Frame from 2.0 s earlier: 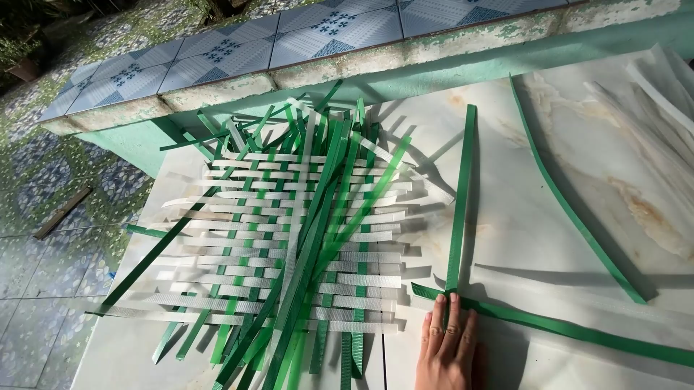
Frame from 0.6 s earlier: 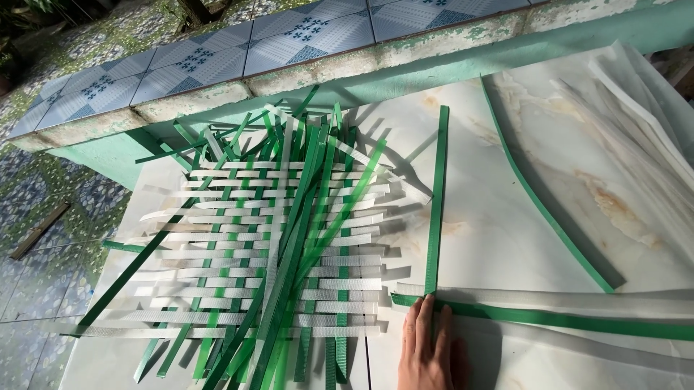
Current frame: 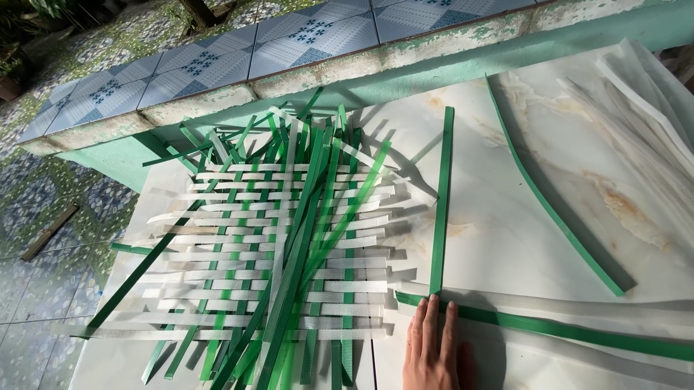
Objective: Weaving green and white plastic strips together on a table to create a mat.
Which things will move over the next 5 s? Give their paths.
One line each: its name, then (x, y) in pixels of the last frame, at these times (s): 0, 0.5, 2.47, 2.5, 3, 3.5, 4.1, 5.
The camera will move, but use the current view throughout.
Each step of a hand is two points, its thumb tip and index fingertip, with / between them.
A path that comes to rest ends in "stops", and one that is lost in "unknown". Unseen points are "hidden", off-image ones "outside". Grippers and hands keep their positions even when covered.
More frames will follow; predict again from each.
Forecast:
curved dark green strip: (537, 193) (537, 193) (275, 197) (275, 197) (281, 217) stops
short translucent white strip: (284, 214) (284, 214) (280, 226) (279, 225) (221, 242) (395, 198) (530, 177) (525, 172)

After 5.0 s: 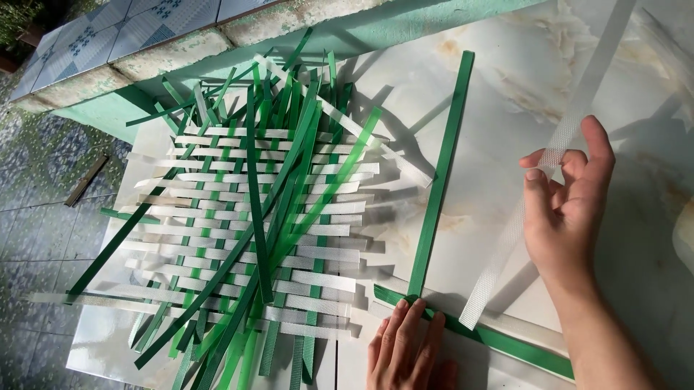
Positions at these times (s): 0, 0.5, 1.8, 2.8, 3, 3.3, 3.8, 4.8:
short translucent white strip: (551, 160) (581, 151) (550, 152) (527, 149) (501, 135) (489, 134) (506, 199) (453, 198)
left hand: (451, 357)/(442, 316) (455, 358)/(442, 319) (454, 363)/(446, 321) (458, 365)/(455, 326) (462, 372)/(456, 327) (455, 366)/(456, 326) (430, 372)/(424, 309) (399, 340)/(403, 302)
right hand: (537, 173)/(584, 127) (558, 159)/(576, 151) (531, 187)/(529, 177) (503, 251)/(520, 240) (485, 257)/(497, 247) (475, 258)/(491, 222) (434, 355)/(474, 269) (423, 339)/(434, 272)

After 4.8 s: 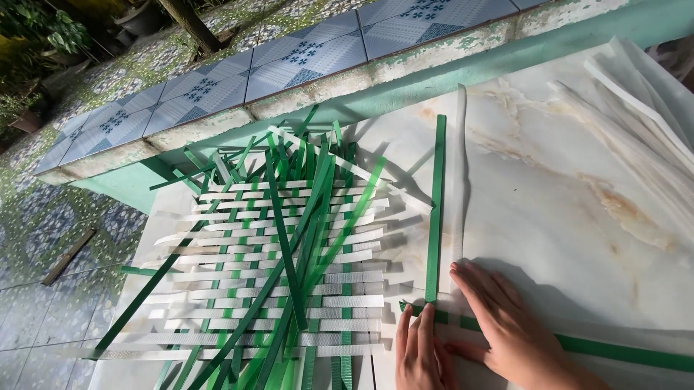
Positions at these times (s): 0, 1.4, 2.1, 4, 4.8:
short dark green strip: (436, 225) (432, 252) (425, 246) (424, 231) (436, 244)
long dark green strip: (575, 346) (592, 343) (594, 341) (626, 352) (626, 352)
short translucent white strip: (455, 217) (434, 238) (421, 232) (458, 242) (458, 242)
long translucent white strip: (575, 327) (591, 326) (595, 325) (626, 327) (626, 327)
bundle of white strips: (634, 141) (634, 141) (634, 141) (674, 144) outside
left hand: (430, 343)/(428, 308) (449, 364)/(439, 322) (452, 321)/(448, 309) (462, 316)/(446, 298) (499, 368)/(459, 296)
right hand: (449, 343)/(452, 274) (458, 372)/(444, 288) (448, 344)/(446, 286) outside/(685, 174) outside

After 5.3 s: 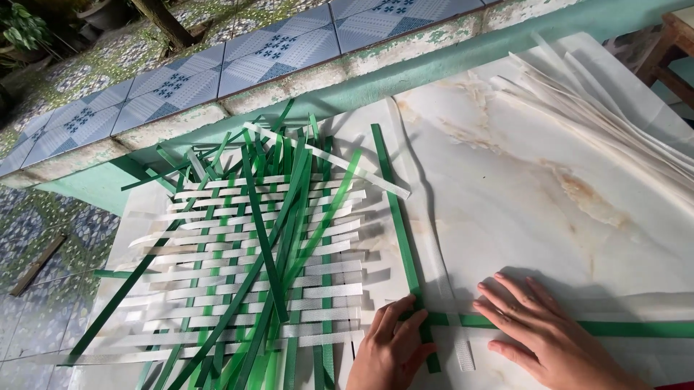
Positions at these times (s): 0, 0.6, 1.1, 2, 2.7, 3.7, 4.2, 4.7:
long dark green strip: (591, 327) (583, 325) (558, 325) (561, 314) (539, 326) stops
light green strip: (324, 226) (324, 226) (324, 226) (324, 226) (324, 226) (315, 236) (364, 125) (569, 142)
long translucent white strip: (580, 305) (577, 307) (557, 308) (560, 296) (534, 309) stops
left hand: (433, 342)/(425, 312) (417, 344)/(417, 308) (434, 359)/(424, 317) (431, 345)/(427, 309) (447, 328)/(443, 318) (439, 325)/(437, 318) (443, 354)/(433, 323) (438, 353)/(432, 321)
right hand: (493, 347)/(473, 304) (485, 343)/(465, 313) (449, 363)/(432, 304) (442, 360)/(431, 295) (461, 317)/(442, 289) (338, 223)/(322, 232) (383, 107)/(379, 109) (566, 147)/(577, 141)

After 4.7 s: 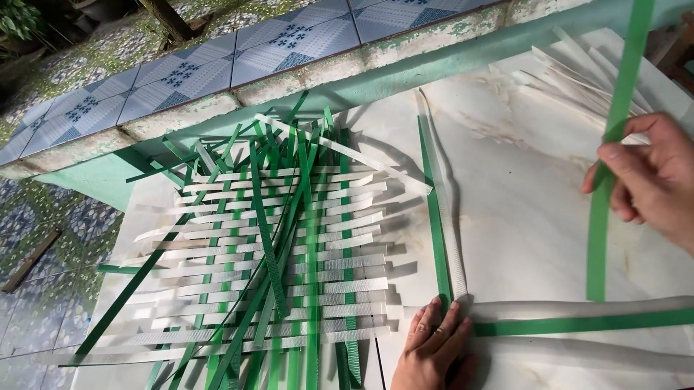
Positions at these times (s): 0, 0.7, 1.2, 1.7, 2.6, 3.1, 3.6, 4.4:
light green strip: (613, 135) (561, 157) (516, 160) (501, 175) (493, 216) (486, 208) (490, 220) (494, 244)
left hand: (476, 354)/(469, 320) (477, 356)/(472, 322) (481, 355)/(475, 320) (482, 353)/(474, 321) (466, 337)/(468, 331) unknown
right hand: (610, 140)/(621, 134) (548, 192)/(523, 182) (512, 207)/(499, 226) (502, 213)/(491, 229) (491, 236)/(493, 247) (489, 233)/(494, 212) (498, 251)/(498, 243) (519, 333)/(505, 268)

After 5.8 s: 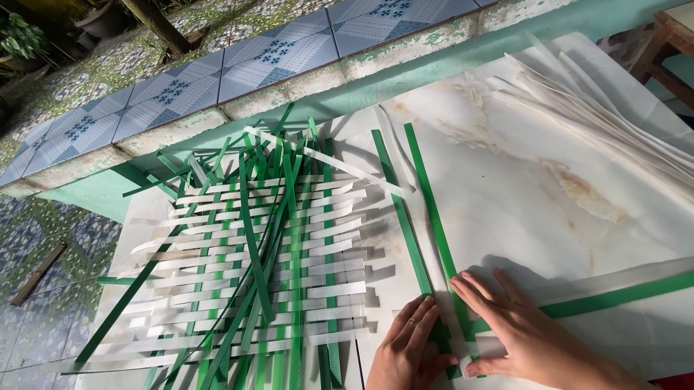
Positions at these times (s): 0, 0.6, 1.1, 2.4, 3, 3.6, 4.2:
short dark green strip: (412, 247) (416, 250) (413, 248) (424, 245) stops
long dark green strip: (580, 304) (578, 302) (578, 313) (582, 335) (584, 338) (599, 329) (599, 329)
left hand: (457, 355)/(436, 308) (457, 355)/(440, 306) (465, 356)/(443, 305) (464, 355)/(451, 309) (464, 340)/(465, 311) (464, 357)/(463, 313) (469, 335)/(466, 311)
right hand: (462, 374)/(452, 280) (483, 359)/(465, 281) (474, 364)/(460, 290) (474, 345)/(462, 295) (478, 347)/(462, 297) (472, 350)/(460, 298) (489, 330)/(473, 284)

